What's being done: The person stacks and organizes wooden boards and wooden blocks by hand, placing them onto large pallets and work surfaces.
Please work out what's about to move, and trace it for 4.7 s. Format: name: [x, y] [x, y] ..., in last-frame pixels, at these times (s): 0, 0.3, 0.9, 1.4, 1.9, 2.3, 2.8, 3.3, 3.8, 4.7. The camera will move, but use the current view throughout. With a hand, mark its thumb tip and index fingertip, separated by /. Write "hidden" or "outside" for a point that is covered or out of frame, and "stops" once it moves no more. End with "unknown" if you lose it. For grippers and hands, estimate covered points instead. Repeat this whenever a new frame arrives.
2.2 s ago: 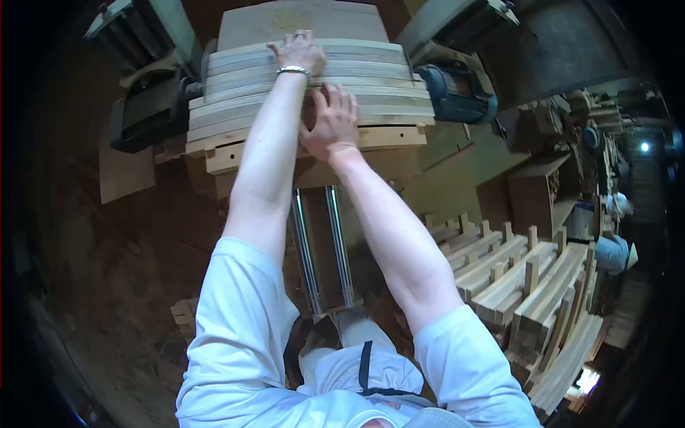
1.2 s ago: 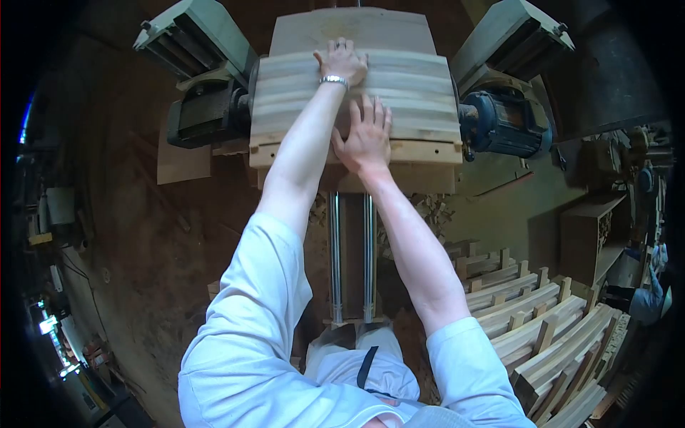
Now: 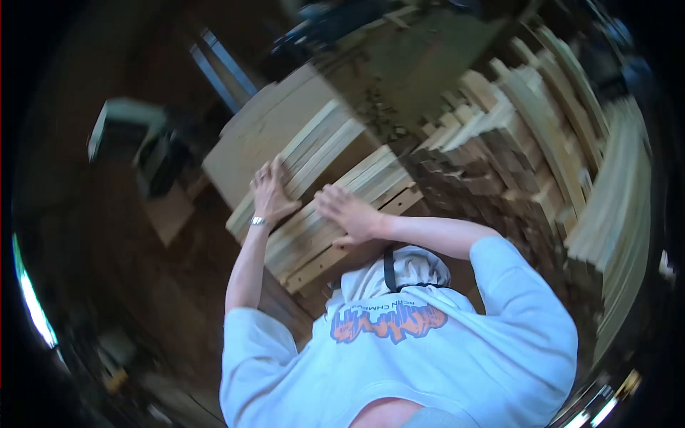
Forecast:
bundle of curved wooden slats: [294, 166] [290, 169] [601, 183] [606, 188] [635, 237] [635, 237] [635, 237] hidden hidden hidden
bundle of curved wooden slats: [340, 214] [326, 199] [426, 249] [465, 260] [564, 206] [600, 155] [606, 191] hidden hidden hidden
bundle of curved wooden slats: hidden hidden hidden hidden hidden hidden hidden [322, 330] [322, 330] [279, 375]
bundle of curved wooden slats: hidden hidden hidden hidden hidden hidden hidden [327, 337] [327, 337] [288, 378]
left hand: [297, 201]/[277, 157] [278, 208]/[261, 154] [616, 162]/[594, 155] [626, 182]/[604, 177] [569, 301]/[594, 192] [619, 129]/[607, 139] [620, 183]/[598, 168] [351, 331]/[341, 323] [336, 335]/[341, 332] [307, 388]/[295, 375]
right hand: [332, 238]/[319, 203] [344, 213]/[306, 190] [424, 281]/[436, 215] [469, 294]/[477, 242] [553, 265]/[549, 192] [550, 304]/[578, 246] [482, 248]/[480, 235] [381, 315]/[377, 308] [313, 334]/[318, 323] [296, 389]/[284, 367]

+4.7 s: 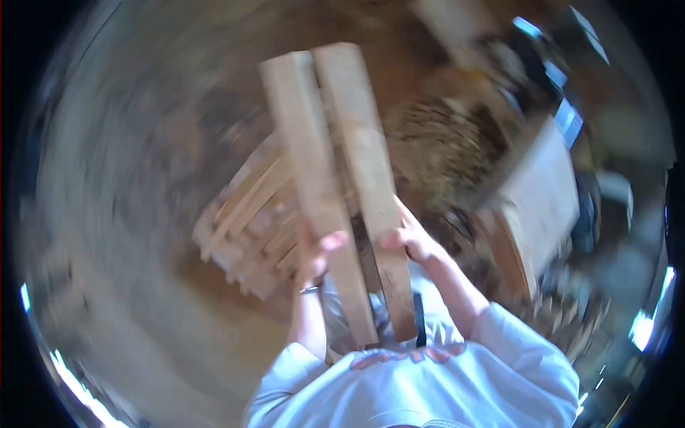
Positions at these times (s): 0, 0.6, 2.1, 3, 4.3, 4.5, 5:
sliding wooden saw table: [535, 209] [535, 209] [535, 209] [548, 205] [561, 138] stops
bundle of curved wooden slats: [369, 187] [551, 224] [537, 209] [556, 219] [579, 138] [582, 134] [581, 140]
bundle of curved wooden slats: [319, 193] [600, 205] [528, 239] [544, 243] [575, 152] [578, 147] [581, 155]
left hand: [336, 246]/[319, 203] [588, 235]/[605, 188] [533, 143]/[515, 143] [559, 235]/[566, 219] [584, 143]/[586, 133] stops
right hand: [383, 243]/[374, 193] [543, 239]/[563, 213] [563, 253]/[551, 248] [530, 246]/[543, 244] [574, 152]/[585, 155] [575, 147]/[587, 150] [575, 152]/[585, 156]

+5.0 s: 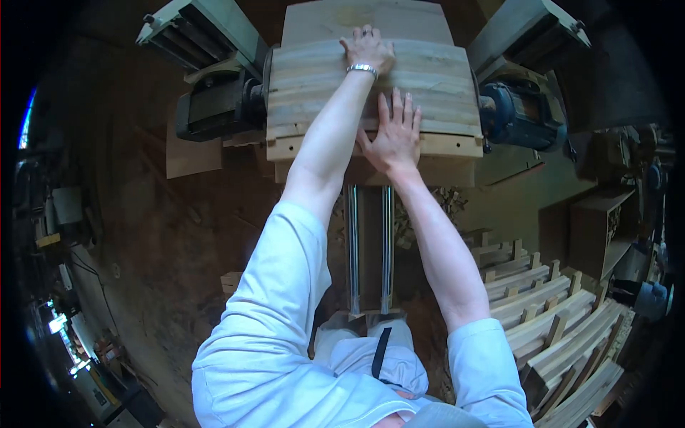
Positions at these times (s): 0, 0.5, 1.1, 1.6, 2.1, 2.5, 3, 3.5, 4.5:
sliding wooden saw table: [369, 70] [378, 179] [379, 258] stops
bundle of curved wooden slats: [369, 64] [377, 218] [374, 263] [380, 309] outside [576, 402] [567, 422] stops
bundle of curved wooden slats: [372, 110] [374, 284] [382, 345] [393, 340] [416, 422] [439, 427] outside [512, 427] [553, 387]
left hand: [390, 45]/[373, 30] [401, 215]/[397, 186] [363, 296]/[383, 255] [350, 357]/[345, 324] outside [590, 410]/[583, 401] unknown
right hand: [355, 127]/[386, 92] [363, 299]/[392, 271] [372, 350]/[400, 313] [386, 344]/[374, 317] outside/[440, 411] outside/[454, 423] outside unknown

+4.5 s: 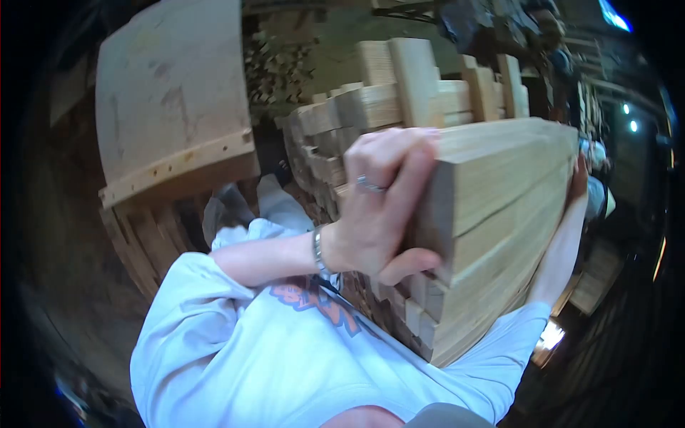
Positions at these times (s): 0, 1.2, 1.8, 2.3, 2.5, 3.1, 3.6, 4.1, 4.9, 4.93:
curved wooden slat: hidden [181, 332] [196, 302] [208, 306] [211, 313] [174, 310] [175, 279] stops
curved wooden slat: hidden [202, 308] [202, 308] [208, 308] [212, 315] [175, 311] [177, 279] stops
curved wooden slat: hidden [141, 296] [170, 249] [166, 269] [179, 284] [184, 275] [184, 268] [184, 279] stops
curved wooden slat: hidden [149, 240] [149, 240] [149, 240] [149, 240] [149, 240] [149, 240] [149, 244] [177, 276] [177, 277]
left hand: [429, 268]/[429, 142] [205, 319]/[204, 319] [214, 320]/[204, 318] [226, 314]/[214, 314] [232, 323]/[222, 323] [189, 310]/[183, 313] [183, 277]/[179, 277] [159, 263]/[152, 265] [173, 289]/[165, 288] [174, 289]/[167, 288]
right hand: [581, 149]/[568, 138] [156, 290]/[153, 281] [163, 222]/[152, 229] [161, 246]/[154, 246] [176, 259]/[167, 267] [186, 257]/[177, 262] [194, 259]/[182, 267] [180, 266]/[169, 266] [169, 264]/[166, 270] [169, 264]/[165, 271]

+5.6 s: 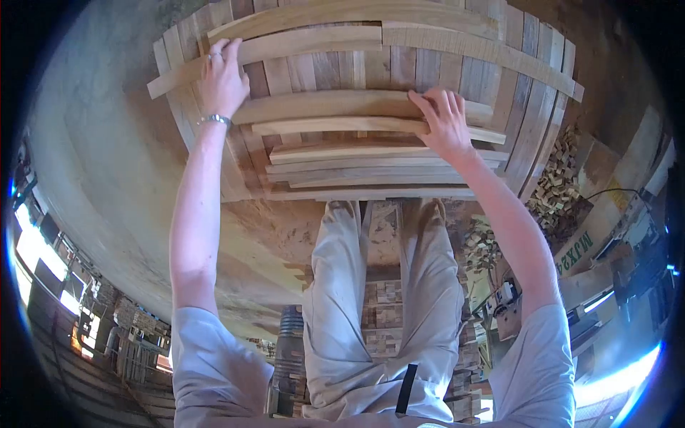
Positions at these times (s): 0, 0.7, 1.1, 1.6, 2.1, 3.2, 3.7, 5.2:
curved wooden slat: [385, 153] [385, 153] [385, 153] [385, 153] [385, 153] [354, 218] [381, 400] [541, 359]
curved wooden slat: [383, 164] [383, 164] [383, 164] [383, 164] [383, 164] [354, 228] [382, 408] [537, 364]
curved wooden slat: [383, 181] [383, 181] [383, 181] [383, 181] [383, 181] [357, 246] [381, 422] [531, 376]
curved wooden slat: [383, 172] [383, 172] [383, 172] [383, 172] [383, 172] [357, 242] [383, 417] [536, 375]
curved wooden slat: [372, 194] [372, 194] [372, 194] [372, 194] [372, 194] [357, 248] [370, 423] [524, 377]
curved wooden slat: [380, 125] [386, 129] [386, 129] [386, 134] [384, 130] [484, 300] [540, 419] [548, 364]
curved wooden slat: [362, 104] [376, 114] [376, 114] [375, 123] [376, 117] [487, 267] [548, 404] [549, 365]
curved wooden slat: [262, 48] [323, 82] [355, 99] [364, 106] [367, 99] [497, 256] [555, 401] [556, 361]
curved wooden slat: [487, 51] [481, 49] [401, 79] [398, 83] [393, 66] [504, 234] [552, 398] [558, 361]
curved wooden slat: [353, 13] [353, 13] [351, 13] [356, 63] [348, 55] [516, 219] [563, 389] [560, 361]
left hand: [240, 70]/[240, 41] [312, 92]/[314, 71] [341, 13]/outside [353, 80]/[354, 48] [338, 76]/[342, 47] [358, 258]/[356, 189] outside/[321, 426] [591, 363]/[595, 345]
right hand: [422, 126]/[413, 95] [493, 65]/[500, 40] [387, 70]/[384, 61] [402, 136]/[387, 97] [411, 124]/[399, 87] [499, 342]/[565, 287] [524, 422]/[552, 419] [497, 380]/[495, 368]

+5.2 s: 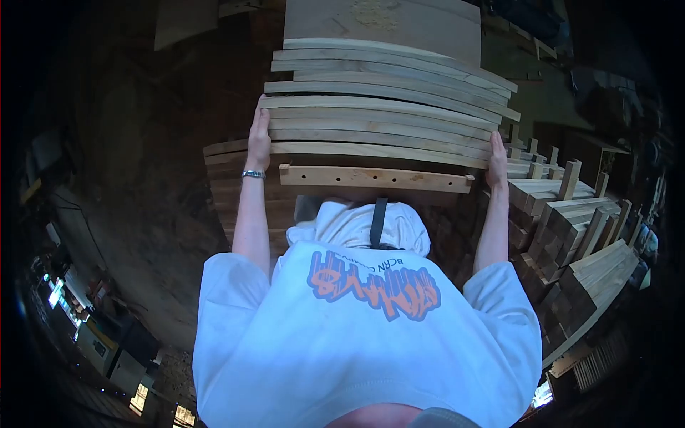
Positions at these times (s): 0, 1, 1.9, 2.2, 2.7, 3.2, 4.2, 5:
sliding wooden saw table: [380, 70] [380, 70] [386, 77] [390, 45] outside outside outside outside
curved wooden slat: [380, 107] [384, 122] hidden hidden hidden hidden hidden hidden
curved wooden slat: [380, 119] [384, 133] hidden hidden hidden hidden hidden hidden
curved wooden slat: [380, 139] [385, 153] hidden hidden hidden hidden hidden hidden
curved wooden slat: [380, 128] [385, 143] hidden hidden hidden hidden hidden hidden
curved wooden slat: [385, 90] [387, 111] hidden hidden hidden hidden hidden hidden
curved wooden slat: [396, 80] [387, 100] hidden hidden hidden hidden hidden hidden
curved wooden slat: [385, 70] [388, 88] hidden hidden hidden hidden hidden hidden
curved wooden slat: [391, 59] [390, 77] hidden hidden hidden hidden hidden hidden
curved wooden slat: [396, 48] [392, 66] hidden hidden hidden hidden hidden hidden
left hand: [263, 110]/[267, 97] [263, 65]/[268, 63] [387, 105]/[381, 76] [406, 59]/[398, 37] outside outside outside outside
right hand: [495, 137]/[488, 131] [504, 91]/[486, 92] [371, 160]/[395, 132] [370, 139]/[392, 115] [375, 3]/outside outside outside outside

